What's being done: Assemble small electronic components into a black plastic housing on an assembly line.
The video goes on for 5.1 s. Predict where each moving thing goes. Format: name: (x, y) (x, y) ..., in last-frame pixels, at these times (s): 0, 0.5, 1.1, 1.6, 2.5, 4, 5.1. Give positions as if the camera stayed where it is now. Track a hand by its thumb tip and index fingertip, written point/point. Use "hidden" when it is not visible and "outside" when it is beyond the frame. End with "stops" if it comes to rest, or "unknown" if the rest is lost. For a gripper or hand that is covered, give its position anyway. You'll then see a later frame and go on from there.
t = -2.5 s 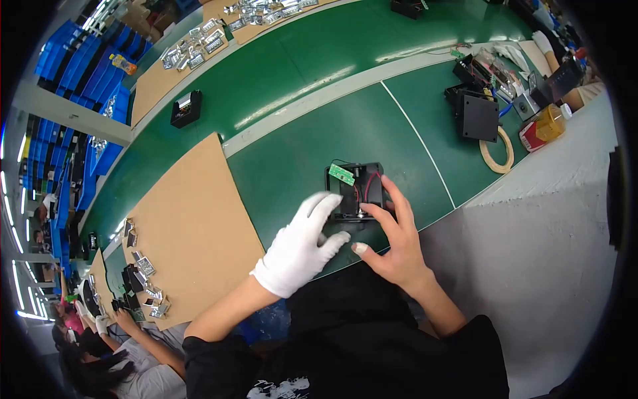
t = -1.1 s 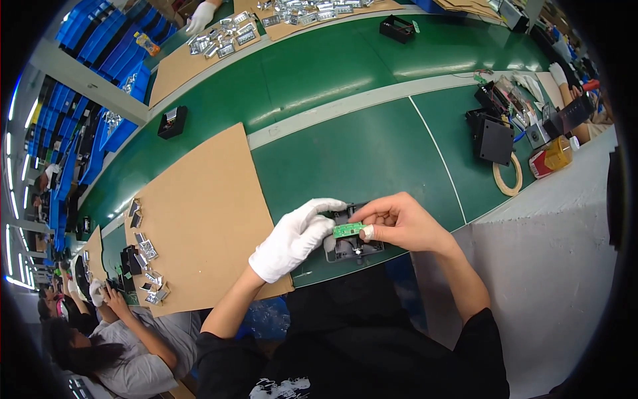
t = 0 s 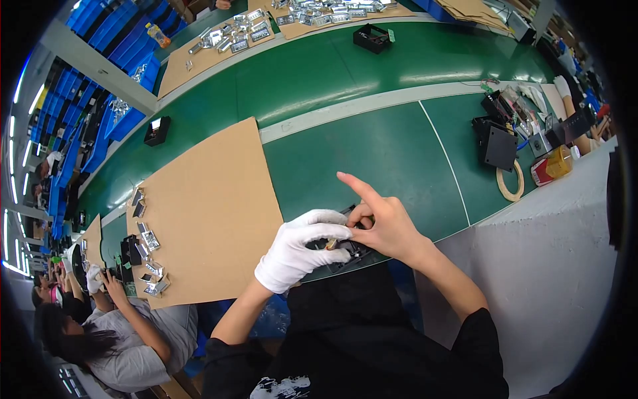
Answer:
black plastic housing: (344, 244) (330, 233) (324, 218) (318, 230) (324, 228) stops
silver reflector: (139, 209) (139, 209) (139, 209) (173, 217) (300, 235) (308, 238) (309, 228)
small green circuit board: (332, 243) (330, 231) (330, 232) (330, 234) (326, 235) (322, 238) (321, 229)
left hand: (344, 259)/(350, 234) (341, 253)/(345, 229) (335, 249)/(337, 226) (141, 200)/(130, 191) (310, 256)/(297, 257) (321, 267)/(305, 224) (317, 259)/(308, 205)
right hand: (352, 234)/(340, 181) (336, 266)/(330, 248) (350, 251)/(340, 249) (345, 246)/(337, 246) (342, 243)/(335, 244) (339, 248)/(331, 246) (337, 238)/(331, 232)

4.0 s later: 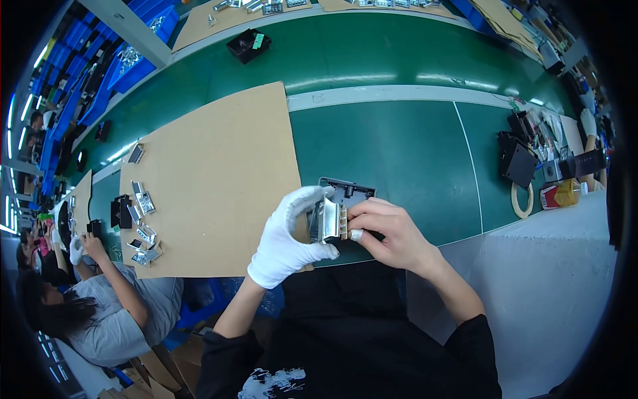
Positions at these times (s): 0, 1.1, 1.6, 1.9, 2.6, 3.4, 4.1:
black plastic housing: (344, 207) (343, 210) (342, 212) (342, 212) (345, 209) (345, 204) (337, 228)
silver reflector: (328, 219) (331, 207) (330, 210) (331, 206) (329, 212) (327, 211) (320, 231)
small green circuit board: (343, 221) (342, 212) (340, 214) (341, 210) (346, 205) (346, 205) (334, 226)
left hand: (338, 253)/(326, 204) (332, 244)/(330, 185) (328, 248)/(328, 186) (329, 234)/(328, 185) (332, 197)/(335, 178) (336, 197)/(338, 174) (321, 227)/(322, 186)
right hand: (358, 234)/(351, 231) (356, 223)/(352, 217) (354, 225)/(348, 219) (354, 222)/(348, 214) (359, 214)/(351, 206) (359, 213)/(353, 208) (353, 251)/(360, 200)

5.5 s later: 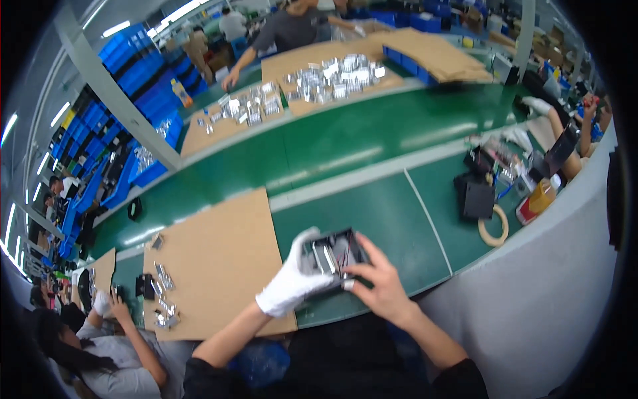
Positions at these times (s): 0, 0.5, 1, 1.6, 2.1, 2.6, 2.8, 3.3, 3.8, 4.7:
black plastic housing: (335, 256) (348, 250) (343, 257) (333, 259) (328, 257) (323, 259) (315, 260) (299, 262) (299, 264) (260, 170)
silver reflector: (324, 259) (336, 254) (339, 264) (331, 260) (324, 262) (317, 264) (307, 265) (292, 263) (294, 266) (260, 165)
small green circuit board: (333, 258) (343, 262) hidden hidden (333, 273) (326, 281) (320, 287) (329, 291) (334, 286) hidden
left hand: (335, 280)/(316, 232) (346, 284)/(320, 233) (335, 303)/(327, 248) (341, 322)/(345, 295) (324, 296)/(330, 279) (321, 306)/(299, 262) (325, 302)/(290, 256) (333, 310)/(316, 254) (335, 307)/(319, 257) (308, 276)/(301, 283)
right hand: (349, 287)/(343, 271) (360, 289)/(353, 275) (367, 296)/(359, 291) (355, 325)/(353, 295) (345, 301)/(345, 272) (348, 301)/(344, 285) (341, 304)/(336, 297) (338, 323)/(334, 319) (345, 320)/(364, 298) (351, 303)/(348, 293)

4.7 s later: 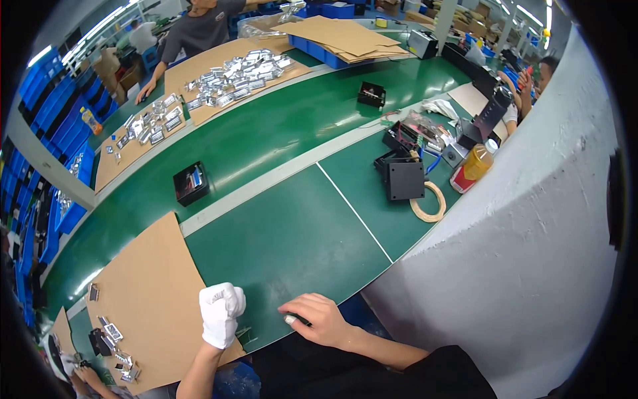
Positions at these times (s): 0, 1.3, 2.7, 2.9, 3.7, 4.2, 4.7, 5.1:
black plastic housing: (405, 181) (405, 181) (280, 269) (288, 272) (292, 273) (281, 270) (284, 277) (289, 287)
small green circuit board: hidden hidden (278, 247) (287, 244) (270, 267) (278, 273) (282, 291) (280, 289)
left hand: (236, 303)/(231, 312) (284, 209)/(291, 212) (276, 281)/(276, 272) (279, 254)/(277, 243) (266, 274)/(262, 255) (270, 284)/(275, 264) (266, 297)/(267, 276) (282, 294)/(272, 276)
right hand: (291, 317)/(284, 309) (296, 319)/(288, 314) (315, 291)/(308, 261) (309, 289)/(302, 267) (305, 298)/(313, 281) (301, 276)/(289, 254) (302, 287)/(289, 278) (288, 279)/(271, 260)

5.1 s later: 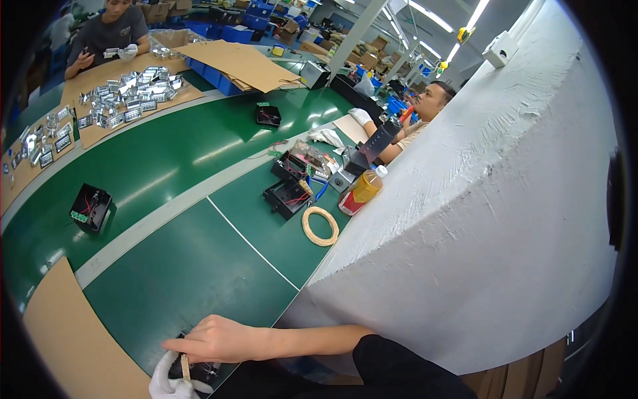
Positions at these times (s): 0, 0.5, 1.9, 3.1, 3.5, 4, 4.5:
black plastic housing: (194, 364) (203, 371) (191, 367) (190, 355) (190, 361) (188, 358) (181, 347)
silver reflector: hidden hidden hidden (182, 388) (190, 384) (180, 377) (161, 369)
small green circuit board: (185, 367) (194, 381) (203, 361) (200, 369) (203, 369) (196, 363) (181, 343)
left hand: (189, 370)/(170, 350) (216, 396)/(197, 367) unknown
right hand: (190, 356)/(165, 341) (199, 360)/(154, 322) (218, 364)/(211, 365) (220, 366)/(214, 370) (219, 366)/(212, 368) (211, 360)/(201, 360) (194, 345)/(185, 344)

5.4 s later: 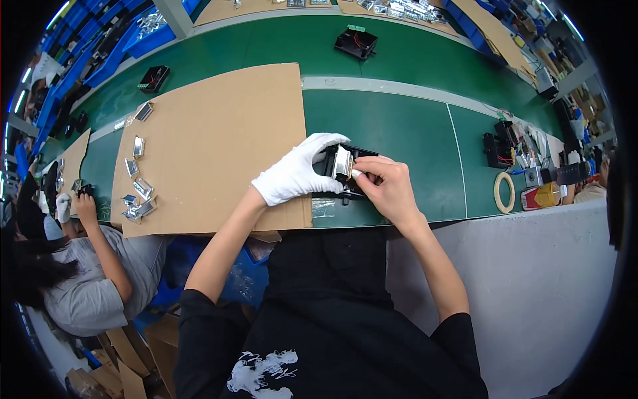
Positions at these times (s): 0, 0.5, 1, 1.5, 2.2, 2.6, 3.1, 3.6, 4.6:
black plastic housing: (351, 172) (346, 171) (347, 172) (348, 177) (370, 168) (384, 172) (308, 25) stops
black plastic housing: (356, 43) (356, 43) (356, 43) (356, 43) (356, 43) (356, 43) (233, 51) (377, 183) (389, 179)
silver reflector: (342, 163) (340, 166) (339, 169) (345, 169) (354, 169) (366, 172) (301, 20) stops
left hand: (341, 190)/(345, 144) (343, 164)/(345, 146) (342, 163)/(345, 149) (351, 168)/(352, 153) (361, 169)/(360, 135) (375, 186)/(375, 147) (253, 63)/(249, 59) (383, 170)/(386, 154) (381, 149)/(385, 153)
right hand: (358, 177)/(355, 169) (360, 176)/(355, 168) (357, 176)/(355, 176) (364, 175)/(365, 174) (372, 186)/(372, 172) (378, 194)/(380, 177) (384, 194)/(385, 179) (382, 197)/(385, 183) (392, 192)/(394, 183)

